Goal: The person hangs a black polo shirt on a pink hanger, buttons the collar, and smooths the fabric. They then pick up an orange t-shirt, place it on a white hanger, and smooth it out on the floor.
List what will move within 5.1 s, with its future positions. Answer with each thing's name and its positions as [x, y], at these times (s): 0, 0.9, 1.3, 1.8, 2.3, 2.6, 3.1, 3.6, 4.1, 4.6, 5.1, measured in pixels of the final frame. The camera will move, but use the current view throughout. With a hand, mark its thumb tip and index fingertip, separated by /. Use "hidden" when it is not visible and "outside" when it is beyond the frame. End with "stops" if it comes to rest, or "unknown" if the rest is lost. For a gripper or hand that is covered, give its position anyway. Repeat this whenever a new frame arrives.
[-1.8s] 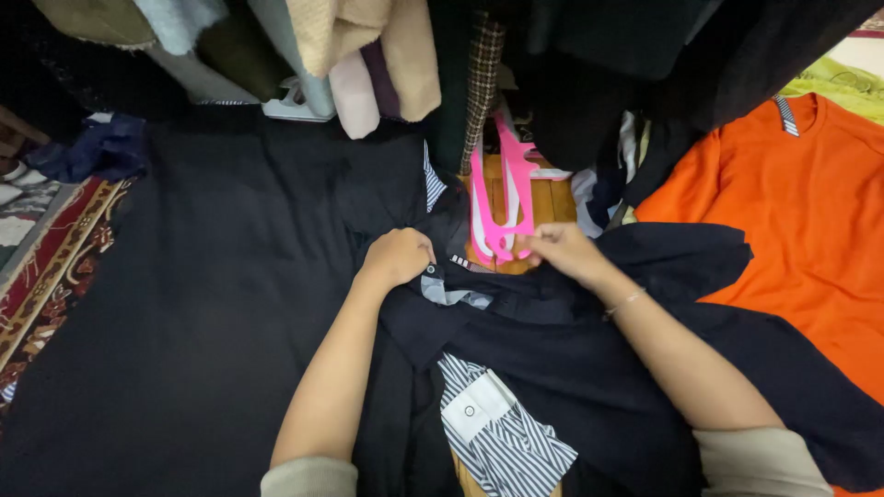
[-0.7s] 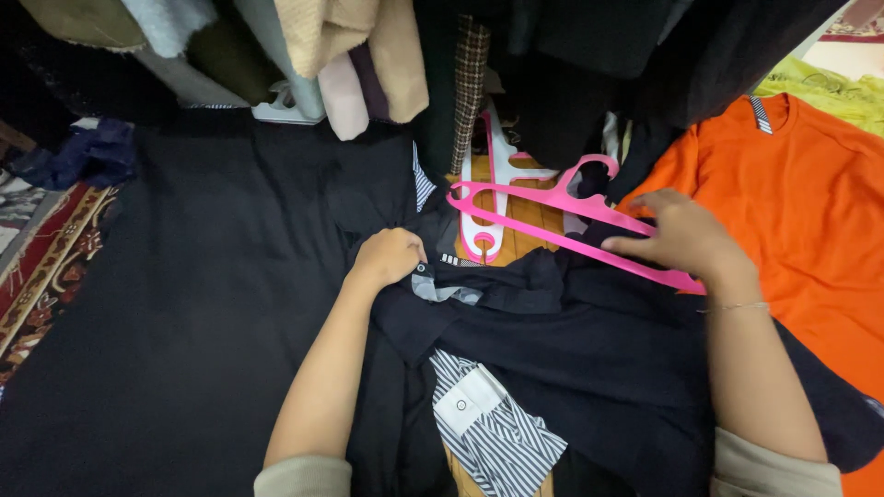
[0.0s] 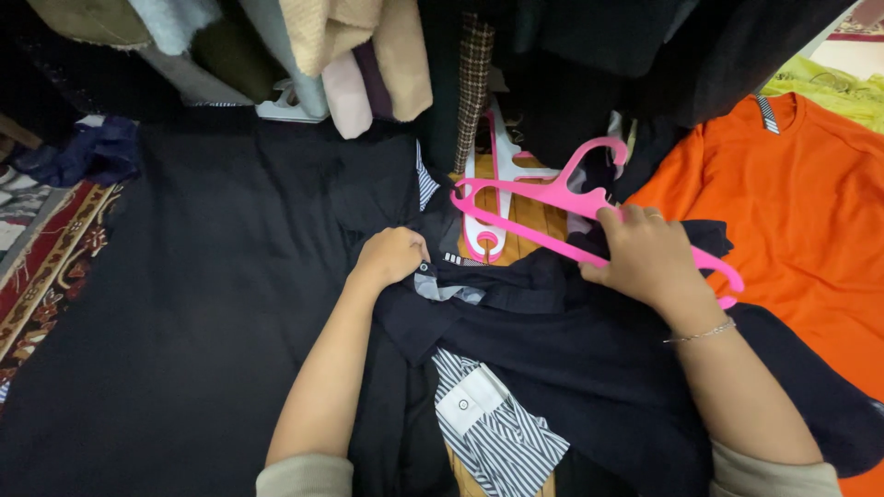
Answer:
pink plastic hanger: [577, 211] [586, 216] [560, 215] [525, 213] [525, 203] [525, 203] [523, 205] [524, 205] [522, 206] [507, 214] [481, 223]
black polo shirt: [580, 345] [577, 346] [576, 345] [573, 341] [568, 341] [566, 339] stops
left hand: [419, 246]/[427, 260] [423, 238]/[440, 224] [441, 234]/[446, 215] [466, 239]/[468, 207] [390, 232]/[358, 242] [364, 225]/[364, 240] [332, 242]/[319, 230] [380, 253]/[357, 249] [311, 224]/[314, 210] [418, 267]/[415, 201] [450, 278]/[452, 207]
right hand: [585, 266]/[605, 215] [648, 266]/[645, 234] [622, 268]/[625, 239] [573, 270]/[580, 239] [571, 257]/[586, 233] [571, 259]/[586, 234] [571, 260]/[584, 236] [572, 260]/[584, 237] [571, 262]/[582, 239] [567, 268]/[577, 244] [536, 279]/[551, 256]

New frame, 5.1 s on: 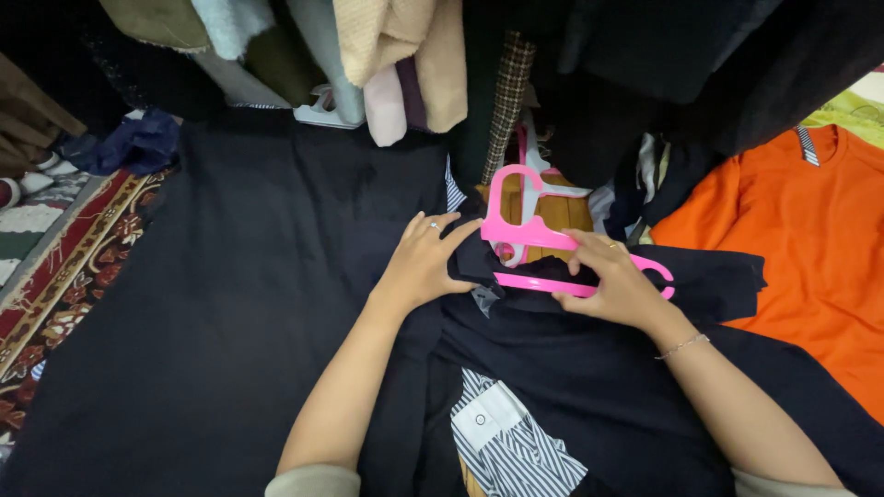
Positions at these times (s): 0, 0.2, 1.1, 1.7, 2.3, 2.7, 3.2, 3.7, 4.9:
pink plastic hanger: [507, 236] [504, 235] [470, 211] [468, 214] [465, 219] [462, 216] [459, 221] [462, 226] [460, 231]
left hand: [472, 289]/[479, 219] [474, 292]/[484, 221] [455, 274]/[437, 194] [453, 282]/[428, 197] [449, 273]/[427, 217] [447, 268]/[423, 215] [453, 270]/[425, 210] [429, 252]/[426, 215] [413, 242]/[427, 224]
right hand: [559, 297]/[576, 274] [542, 296]/[561, 274] [568, 276]/[548, 263] [606, 272]/[603, 256] [639, 255]/[631, 243] [622, 247]/[637, 202] [619, 249]/[614, 220] [621, 247]/[613, 226] [621, 244]/[618, 216]

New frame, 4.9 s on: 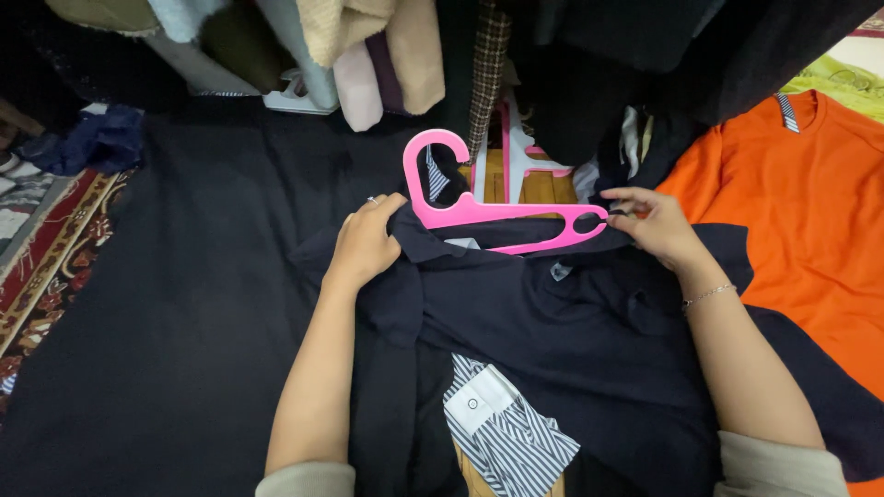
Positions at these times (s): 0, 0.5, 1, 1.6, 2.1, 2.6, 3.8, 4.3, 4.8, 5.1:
pink plastic hanger: [443, 217] [441, 213] [441, 213] [441, 219] [439, 215] [427, 204] [439, 214] [442, 213] [447, 217] [480, 197]
left hand: [395, 230]/[409, 212] [388, 234]/[406, 202] [411, 234]/[405, 207] [390, 240]/[403, 201] [398, 237]/[404, 199] [386, 236]/[387, 195] [398, 241]/[398, 203] [401, 239]/[400, 206] [405, 243]/[402, 207] [453, 239]/[453, 190]
right hand: [606, 222]/[603, 193] [602, 203]/[610, 184] [603, 213]/[584, 202] [604, 208]/[605, 176] [594, 196]/[597, 172] [569, 214]/[598, 193] [550, 211]/[543, 203] [517, 275]/[480, 252] [543, 269]/[543, 206] [573, 255]/[577, 195]

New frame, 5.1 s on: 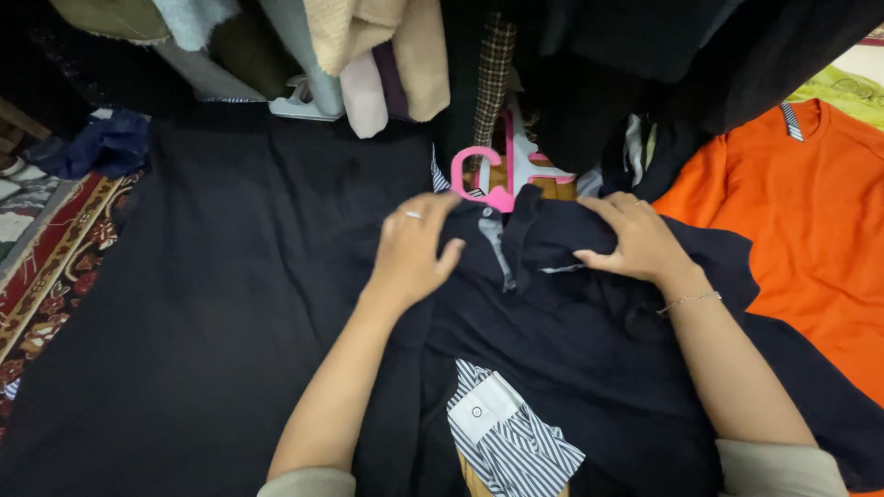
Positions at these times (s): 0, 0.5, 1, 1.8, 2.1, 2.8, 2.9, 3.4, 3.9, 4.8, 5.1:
pink plastic hanger: [486, 202] [509, 190] [507, 178] [510, 190] stops
black polo shirt: [573, 323] [575, 315] [572, 309] [594, 319] [590, 309] [586, 315] [586, 315] [577, 295] [572, 299] [569, 295] [563, 271]
left hand: [459, 244]/[458, 195] [502, 334]/[507, 323] [480, 329]/[484, 312] [399, 258]/[392, 278] [304, 226]/[317, 225] [384, 282]/[367, 301] [377, 265]/[365, 268] [318, 219]/[331, 217] [352, 280]/[331, 239] [353, 238]/[358, 227] [340, 222]/[331, 210]
right hand: [578, 261]/[581, 201] [584, 241]/[583, 200] [589, 234]/[601, 181] [707, 297]/[748, 316] [808, 202]/[812, 231] [655, 313]/[691, 309] [669, 302]/[691, 307] [780, 226]/[768, 229] [726, 252]/[718, 244] [742, 231]/[742, 230] [774, 218]/[779, 214]

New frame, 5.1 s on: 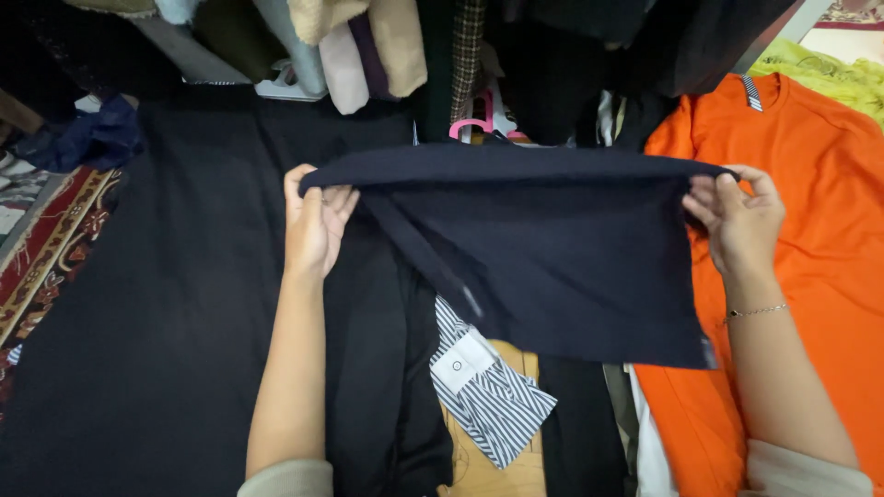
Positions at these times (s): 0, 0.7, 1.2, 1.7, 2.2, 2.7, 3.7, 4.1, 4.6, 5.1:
black polo shirt: [532, 228] [523, 249] [515, 254] [511, 257] [508, 254] stops
left hand: [323, 186]/[313, 175] [310, 278]/[321, 262] [400, 235]/[399, 236] [462, 207]/[465, 204] [485, 235]/[483, 226] [486, 232]/[485, 228] [492, 229]/[486, 220] [484, 224]/[481, 220] [483, 224]/[467, 206] [484, 226]/[473, 211]
right hand: [725, 174]/[729, 171] [715, 247]/[706, 240] [609, 288]/[641, 298] [480, 236]/[504, 230] [500, 241]/[502, 228] [503, 242]/[500, 229] [496, 233]/[489, 226] [498, 228]/[492, 225] stops

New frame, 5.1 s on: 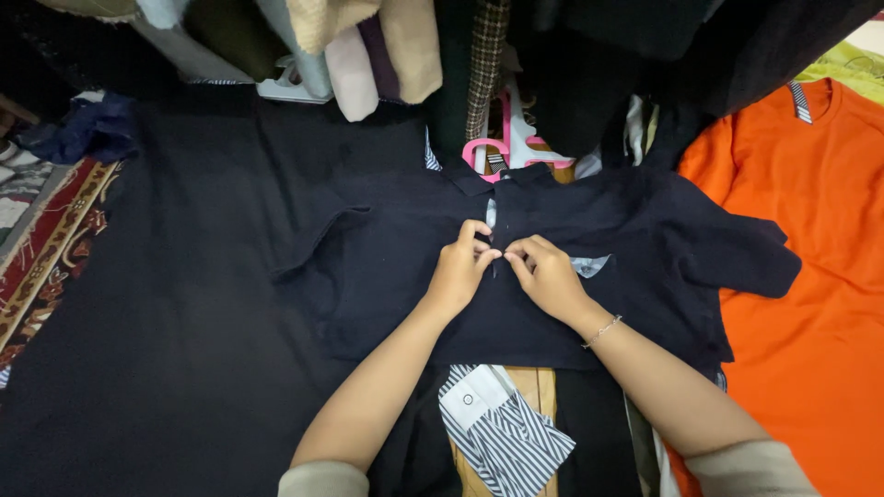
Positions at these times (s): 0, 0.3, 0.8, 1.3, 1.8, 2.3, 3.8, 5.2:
left hand: [498, 251]/[487, 235] [497, 251]/[486, 237] [499, 253]/[494, 238] [487, 234]/[490, 225] [498, 256]/[492, 234] [497, 255]/[491, 235] [498, 238]/[497, 235] [498, 254]/[499, 245]
right hand: [508, 254]/[507, 253] [509, 254]/[506, 254] [509, 257]/[508, 254] [518, 248]/[515, 243] [510, 256]/[511, 249] [510, 256]/[512, 250] [517, 237]/[513, 235] [513, 256]/[528, 236]

